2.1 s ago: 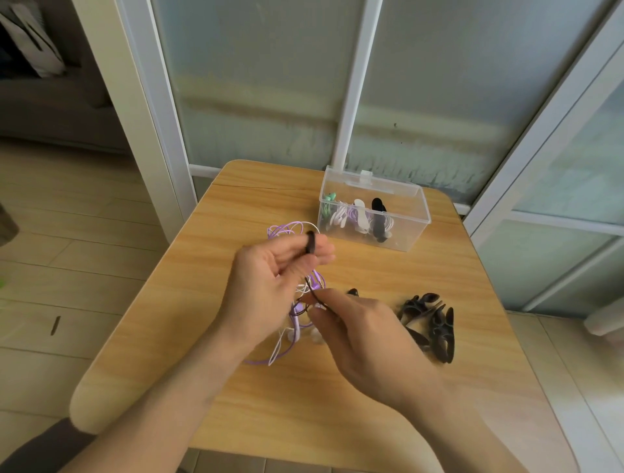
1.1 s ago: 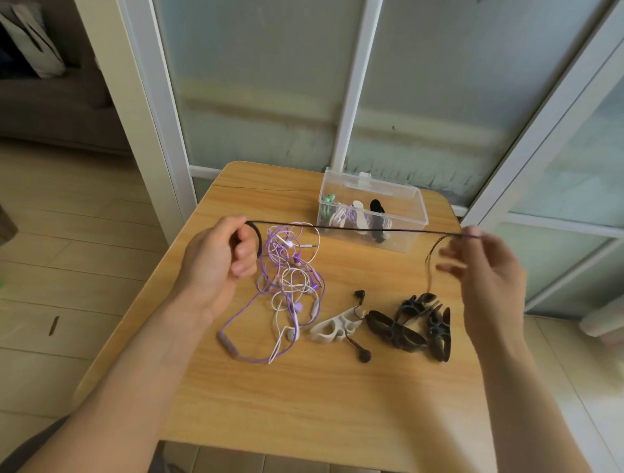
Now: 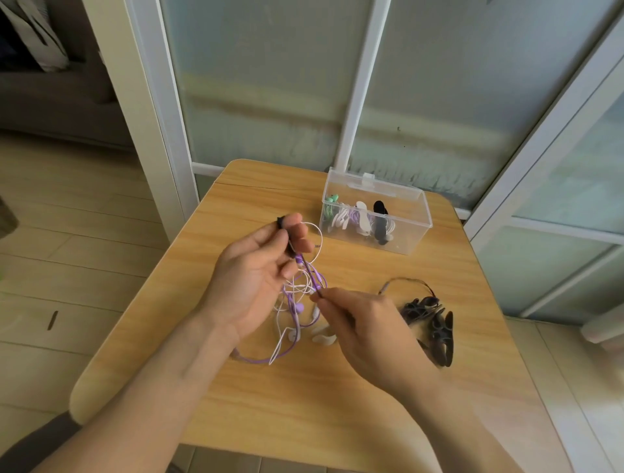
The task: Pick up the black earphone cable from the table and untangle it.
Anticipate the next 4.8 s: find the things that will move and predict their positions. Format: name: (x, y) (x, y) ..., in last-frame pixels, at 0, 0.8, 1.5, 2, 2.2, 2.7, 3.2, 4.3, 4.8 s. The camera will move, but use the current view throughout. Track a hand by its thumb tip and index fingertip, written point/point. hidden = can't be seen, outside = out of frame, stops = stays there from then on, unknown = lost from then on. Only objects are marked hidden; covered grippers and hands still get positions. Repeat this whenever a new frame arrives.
black earphone cable: (295, 252) (315, 249) (343, 299) (298, 249) (262, 215) (264, 247) (366, 280) (354, 290) (319, 250)
left hand: (289, 237)/(305, 223) (290, 228)/(297, 243) (342, 277)/(328, 308) (268, 210)/(260, 246) (237, 201)/(234, 223) (228, 228)/(243, 223) (346, 280)/(337, 302) (347, 288)/(340, 314) (331, 259)/(339, 254)
right hand: (321, 299)/(318, 306) (378, 267)/(376, 277) (336, 302)/(343, 303) (377, 289)/(371, 290) (399, 278)/(391, 279) (371, 310)/(376, 330) (427, 267)/(401, 277) (363, 278)/(366, 304) (336, 287)/(315, 284)

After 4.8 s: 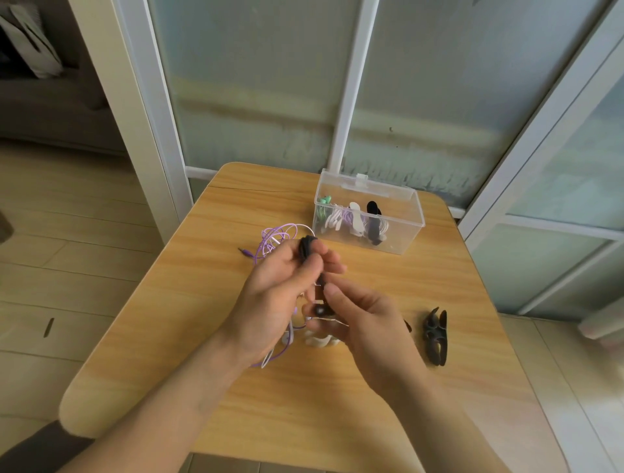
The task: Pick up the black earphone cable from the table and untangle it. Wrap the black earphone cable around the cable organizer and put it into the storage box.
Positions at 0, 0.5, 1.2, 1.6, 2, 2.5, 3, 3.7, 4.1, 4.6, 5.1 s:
black earphone cable: (308, 252) (328, 274) (323, 298) (312, 289) (306, 299) (306, 292) (315, 274) (319, 284) (322, 304) (327, 281) (326, 282)
black cable organizer: (373, 313) (373, 313) (373, 313) (378, 278) (348, 298) (358, 303) (343, 309) (352, 308) (363, 316) (367, 311) (361, 310)
left hand: (319, 261)/(328, 255) (340, 290)/(329, 289) (318, 262)/(312, 305) (307, 258)/(301, 294) (316, 257)/(316, 295) (318, 258)/(319, 284) (318, 260)/(315, 287) (315, 285)/(317, 314) (330, 320)/(325, 319) (333, 294)/(324, 269) (322, 275)/(334, 267)
right hand: (327, 289)/(305, 286) (331, 304)/(311, 301) (383, 303)/(389, 283) (371, 286)/(378, 275) (344, 305)/(338, 298) (349, 285)/(331, 286) (331, 303)/(337, 290) (340, 304)/(341, 289) (350, 312)/(342, 291) (348, 299)/(349, 277) (343, 295)/(352, 281)

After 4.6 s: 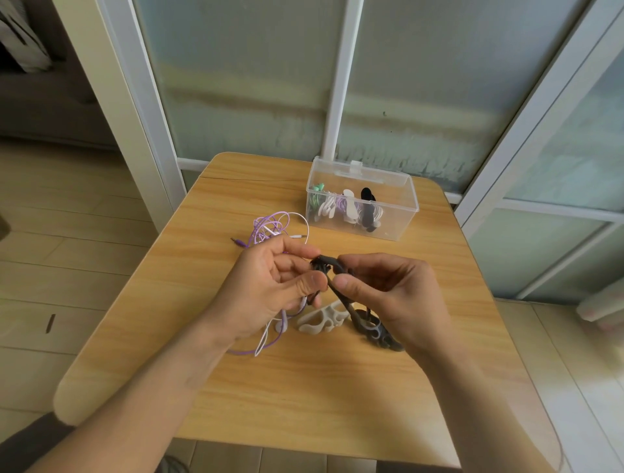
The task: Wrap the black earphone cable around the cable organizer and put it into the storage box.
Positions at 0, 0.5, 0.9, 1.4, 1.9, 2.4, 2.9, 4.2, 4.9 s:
black earphone cable: (318, 267) (317, 268) (319, 269) (320, 277) (330, 268) (340, 269) (338, 285) (340, 268) (346, 263)
black cable organizer: (339, 289) (336, 288) (328, 286) (330, 285) (342, 266) (354, 267) (359, 290) (357, 281) (350, 280)
left hand: (324, 280)/(315, 255) (312, 261)/(325, 253) (317, 262)/(314, 247) (320, 278)/(315, 251) (343, 274)/(332, 257) (356, 304)/(339, 283) (343, 294)/(339, 291) (336, 272)/(330, 271) (326, 262)/(333, 259)
right hand: (339, 284)/(340, 263) (334, 281)/(343, 267) (331, 274)/(339, 267) (328, 281)/(339, 269) (344, 261)/(348, 244) (357, 255)/(350, 252) (351, 282)/(362, 276) (333, 285)/(339, 279) (336, 262)/(346, 273)

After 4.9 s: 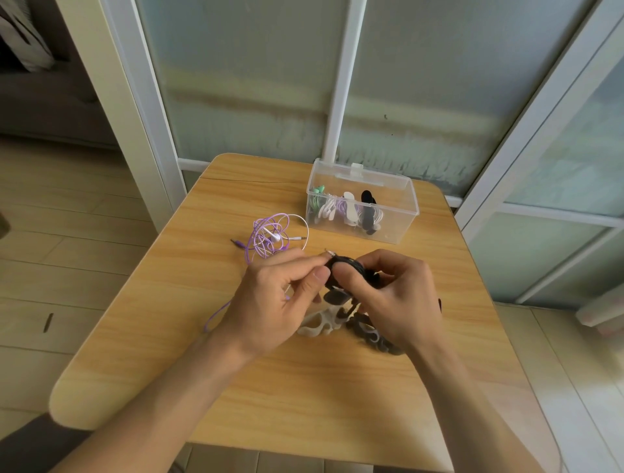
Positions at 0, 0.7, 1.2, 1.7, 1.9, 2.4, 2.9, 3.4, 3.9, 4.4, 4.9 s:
black earphone cable: (345, 266) (334, 255) (303, 240) (329, 251) (328, 267) (305, 240) (309, 248) (320, 252) (359, 250) (383, 198) (379, 213)
black cable organizer: (349, 283) (338, 263) (305, 236) (327, 250) (322, 268) (305, 246) (315, 254) (321, 255) (359, 253) (383, 194) (380, 212)
left hand: (325, 265)/(333, 261) (309, 252)/(315, 247) (286, 254)/(297, 246) (323, 278)/(326, 261) (328, 290)/(323, 245) (292, 246)/(320, 244) (302, 256)/(328, 251) (322, 268)/(308, 265) (337, 285)/(338, 251) (292, 261)/(294, 265) (276, 257)/(280, 259)
right hand: (336, 264)/(346, 276) (338, 284)/(344, 265) (326, 267)/(309, 271) (342, 271)/(334, 282) (339, 285)/(334, 295) (340, 263)/(342, 256) (314, 278)/(327, 269) (331, 272)/(345, 253) (356, 254)/(374, 231) (381, 196)/(389, 194) (379, 201)/(386, 207)

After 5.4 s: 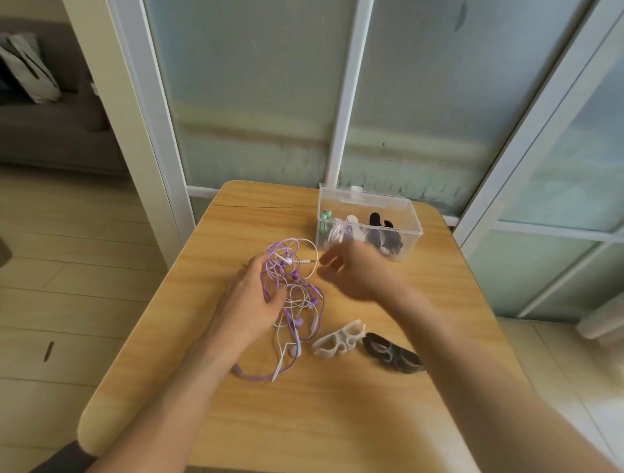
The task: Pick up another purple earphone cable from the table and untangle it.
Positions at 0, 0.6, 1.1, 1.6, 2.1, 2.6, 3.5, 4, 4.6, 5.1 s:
tangled purple and white earphone cables: (293, 288) (253, 275) (236, 280) (266, 255) (280, 273) (315, 268) (349, 273) (382, 278) (374, 293) (393, 294)
left hand: (284, 290)/(273, 256) (213, 247)/(215, 249) (255, 287)/(257, 246) (215, 257)/(220, 247) (270, 260)/(281, 260) (276, 277)/(262, 294) (258, 262)/(231, 271) (251, 234)/(244, 247) (238, 239)/(243, 247) (274, 240)/(275, 238)
right hand: (320, 271)/(323, 268) (354, 241)/(355, 249) (245, 309)/(253, 261) (343, 219)/(340, 218) (293, 281)/(285, 241) (331, 244)/(326, 244) (399, 242)/(391, 256) (428, 242)/(420, 256) (411, 268)/(427, 257) (308, 313)/(316, 326)

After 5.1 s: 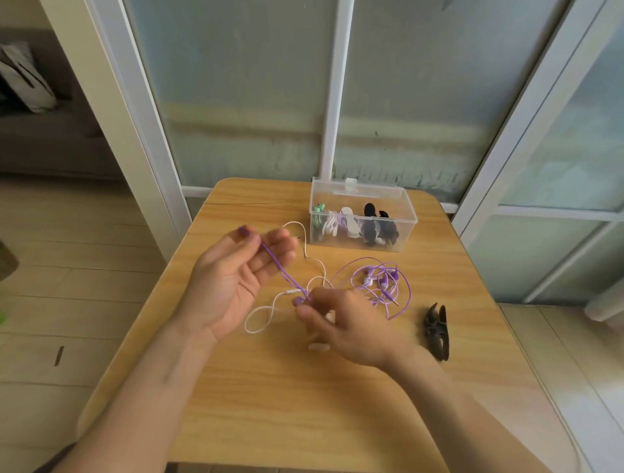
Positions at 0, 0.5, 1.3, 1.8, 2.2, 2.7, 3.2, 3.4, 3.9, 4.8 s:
tangled purple and white earphone cables: (366, 283) (356, 277) (335, 274) (351, 278) (333, 292) (334, 286) (324, 297) (332, 289) (316, 291) (317, 294)
left hand: (261, 236)/(261, 233) (231, 252)/(232, 284) (290, 248)/(293, 261) (232, 252)/(234, 232) (329, 297)/(336, 277) (289, 245)/(297, 254) (275, 276)/(301, 241) (344, 306)/(343, 282) (300, 263)/(302, 277) (310, 257)/(305, 275)
right hand: (300, 307)/(309, 320) (365, 256)/(364, 266) (336, 282)/(341, 287) (357, 278)/(352, 282) (334, 293)/(321, 290) (334, 284)/(330, 284) (329, 290)/(326, 294) (325, 294)/(324, 292) (324, 296)/(326, 291) (336, 301)/(326, 301)

